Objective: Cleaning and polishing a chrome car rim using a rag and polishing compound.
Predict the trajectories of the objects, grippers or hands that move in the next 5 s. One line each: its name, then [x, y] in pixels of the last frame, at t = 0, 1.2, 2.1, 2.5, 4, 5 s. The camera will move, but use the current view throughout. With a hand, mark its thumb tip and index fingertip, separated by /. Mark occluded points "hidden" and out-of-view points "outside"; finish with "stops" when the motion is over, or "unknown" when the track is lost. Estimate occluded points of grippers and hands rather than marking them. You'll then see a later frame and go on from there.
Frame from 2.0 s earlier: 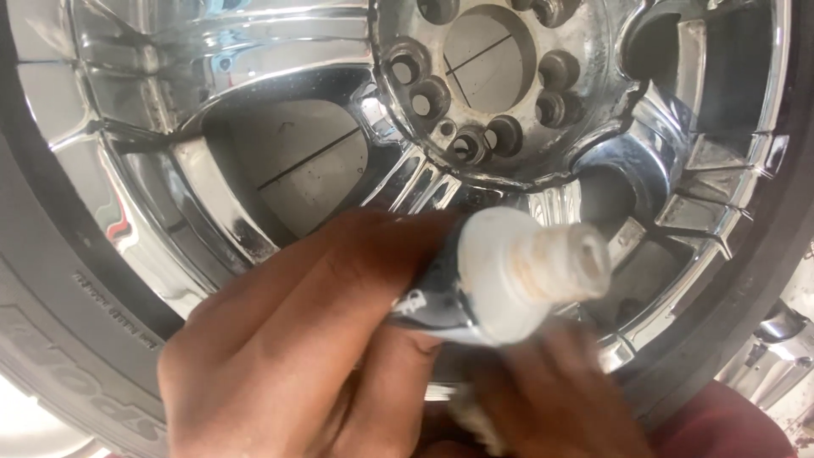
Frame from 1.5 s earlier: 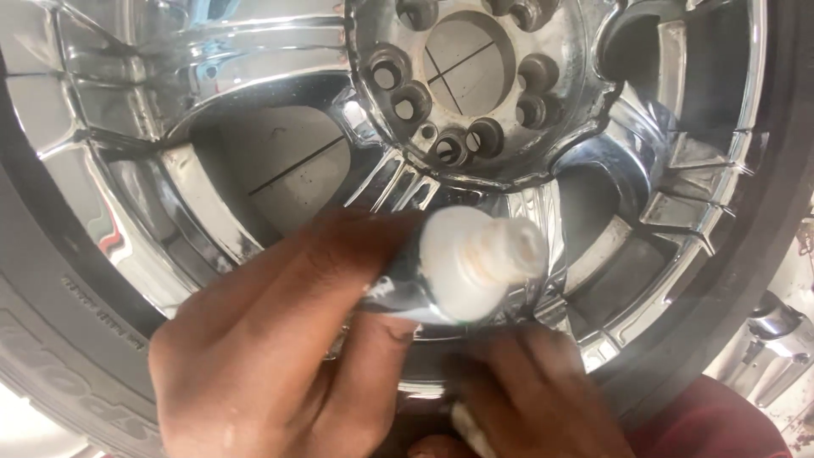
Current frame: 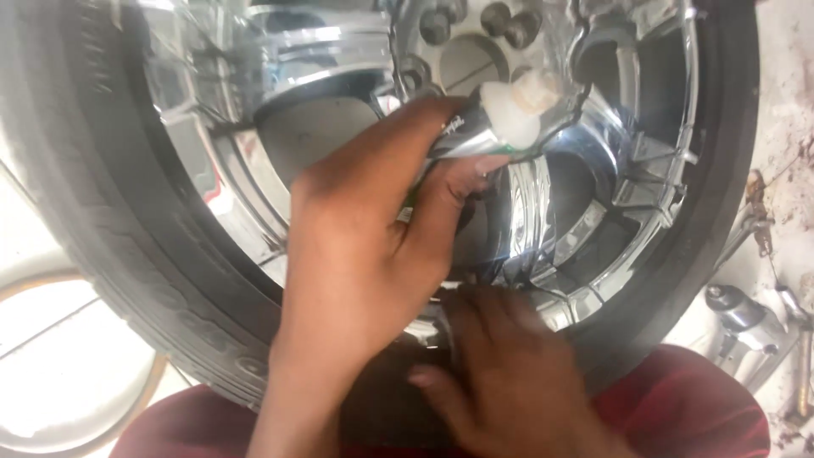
green and black polish tube: [481, 127] [457, 84] [497, 82] [475, 89] [471, 87] [448, 77]
dirty beige rag: [439, 328] [435, 327] [446, 308] [451, 301] [457, 303] [431, 315]
left hand: [488, 155]/[479, 102] [476, 115]/[459, 72] [523, 119]/[497, 98] [515, 102]/[487, 63] [523, 92]/[497, 55] [492, 97]/[477, 73]
right hand: [419, 365]/[436, 290] [433, 355]/[424, 284] [387, 321]/[408, 317] [415, 344]/[438, 330] [432, 332]/[445, 295] [395, 348]/[417, 312]

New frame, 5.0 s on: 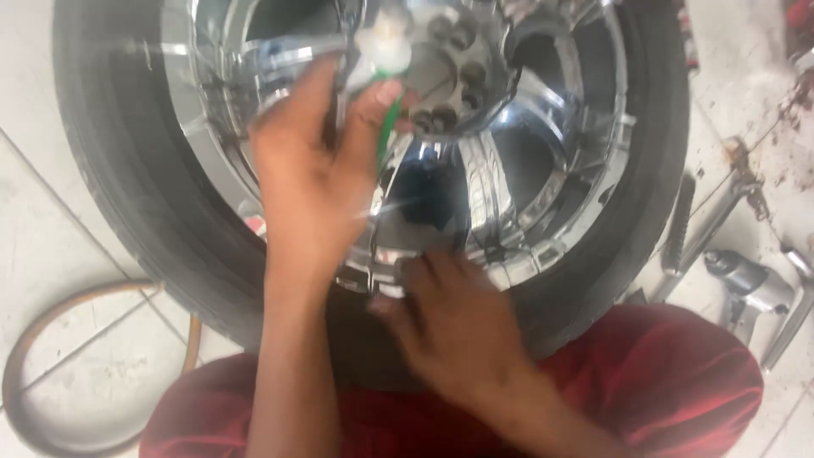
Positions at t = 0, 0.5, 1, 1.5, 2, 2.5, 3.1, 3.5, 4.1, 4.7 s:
green and black polish tube: [369, 79] [374, 79] [350, 97] [360, 93] [356, 93] [368, 101] [369, 103] [360, 92] [336, 81] [362, 80]
dirty beige rag: [404, 270] hidden hidden hidden [424, 275] [424, 274] [426, 273] [426, 273] [453, 216] [460, 196]
left hand: [394, 86]/[390, 76] [394, 90]/[381, 63] [379, 75]/[375, 62] [373, 79]/[372, 66] [378, 78]/[376, 70] [394, 84]/[389, 73] [395, 87]/[392, 73] [380, 87]/[380, 75] [364, 94]/[337, 50] [355, 110]/[350, 71]
right hand: [376, 294]/[395, 271] [368, 280]/[401, 277] [387, 295]/[419, 278] [350, 307]/[404, 276] [396, 293]/[425, 276] [342, 299]/[382, 272] [372, 292]/[408, 281] [442, 309]/[436, 275] [451, 273]/[451, 259] [457, 221]/[459, 212]

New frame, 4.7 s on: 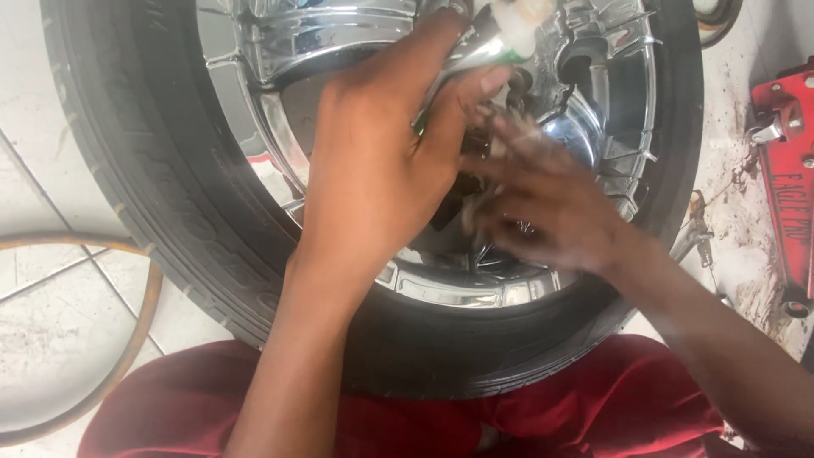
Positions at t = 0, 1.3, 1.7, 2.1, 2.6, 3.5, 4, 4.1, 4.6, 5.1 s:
green and black polish tube: [473, 48] [484, 49] [481, 32] [459, 40] [452, 47] [515, 109] [521, 144] [523, 146] [538, 160] [530, 164]
dirty beige rag: [490, 197] [508, 187] [502, 173] [498, 162] [494, 163] [723, 176] [752, 206] [750, 217] [614, 268] [596, 262]
left hand: [449, 82]/[466, 33] [476, 72]/[478, 27] [487, 63]/[483, 6] [482, 53]/outside [484, 56]/[485, 1] [534, 129]/[534, 95] [519, 168]/[535, 132] [515, 169]/[537, 128] [530, 180]/[541, 140] [522, 182]/[531, 159]
right hand: [482, 222]/[486, 214] [485, 239]/[481, 231] [473, 228]/[557, 101] [480, 208]/[530, 108] [481, 210]/[525, 106] [717, 165]/[700, 159] [750, 226]/[717, 171] outside/[694, 199] [582, 268]/[639, 164] [570, 269]/[608, 163]

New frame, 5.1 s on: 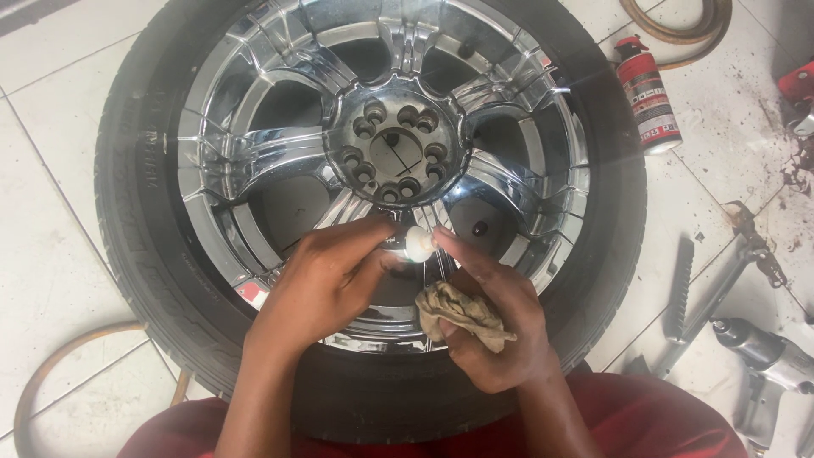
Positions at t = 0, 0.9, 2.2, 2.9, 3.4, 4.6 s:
green and black polish tube: [397, 243] [366, 199] [393, 222] [412, 250] [374, 206] [366, 206]
dirty beige rag: [462, 314] [452, 303] [488, 325] [476, 313] [489, 297] [473, 268]
left hand: [394, 257]/[396, 239] [369, 212]/[367, 186] [389, 235]/[383, 218] [406, 261]/[414, 232] [373, 221]/[371, 197] [369, 224]/[357, 199]
right hand: [451, 322]/[448, 234] [450, 315]/[425, 242] [487, 334]/[438, 284] [482, 334]/[461, 234] [491, 302]/[428, 248] [501, 268]/[425, 288]

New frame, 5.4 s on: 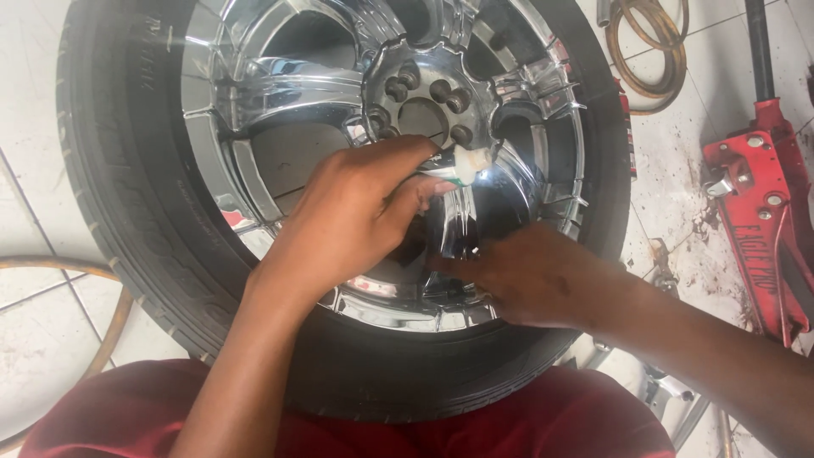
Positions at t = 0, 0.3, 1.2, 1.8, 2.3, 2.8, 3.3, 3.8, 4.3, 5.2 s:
green and black polish tube: [440, 168] [436, 166] [441, 168] [439, 165] [443, 167] [467, 200] [470, 213] [452, 170] [442, 166] [445, 167]
dirty beige rag: hidden hidden [482, 264] [500, 241] [482, 243] [548, 270] [509, 290] [563, 294] [524, 265] [507, 242]
left hand: [429, 187]/[430, 150] [431, 188]/[428, 148] [436, 188]/[431, 150] [431, 190]/[432, 153] [435, 188]/[438, 165] [459, 216]/[467, 178] [464, 226]/[466, 205] [445, 193]/[451, 166] [435, 186]/[438, 158] [436, 192]/[433, 158]
right hand: [503, 288]/[429, 261] [494, 302]/[436, 272] [498, 291]/[427, 278] [500, 243]/[459, 183] [483, 251]/[464, 187] [543, 285]/[579, 190] [499, 303]/[529, 201] [554, 300]/[552, 198] [521, 281]/[468, 209] [536, 240]/[465, 278]

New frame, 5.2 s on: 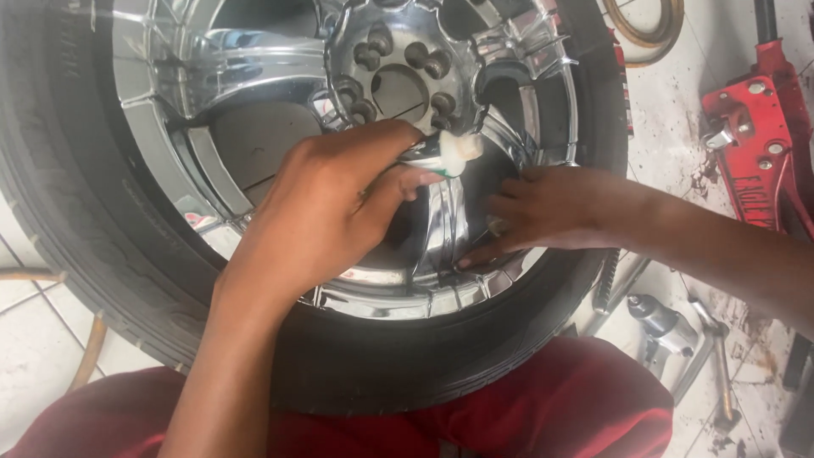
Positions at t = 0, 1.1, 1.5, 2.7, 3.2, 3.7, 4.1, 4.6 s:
green and black polish tube: [425, 154] [429, 154] [433, 157] [371, 97] [371, 91] [374, 81] [382, 78] [375, 82]
dirty beige rag: [497, 225] hidden hidden [555, 216] [436, 181] [445, 171] [450, 173] [468, 164]
left hand: [416, 183]/[411, 144] [421, 181]/[411, 145] [430, 181]/[413, 151] [379, 118]/[361, 69] [379, 117]/[358, 73] [368, 116]/[341, 75] [381, 114]/[354, 72] [381, 107]/[348, 57]
right hand: [527, 222]/[454, 265] [526, 220]/[454, 189] [523, 216]/[460, 169] [541, 209]/[565, 168] [440, 220]/[425, 187] [422, 207]/[418, 195] [425, 197]/[423, 172] [438, 144]/[437, 128]

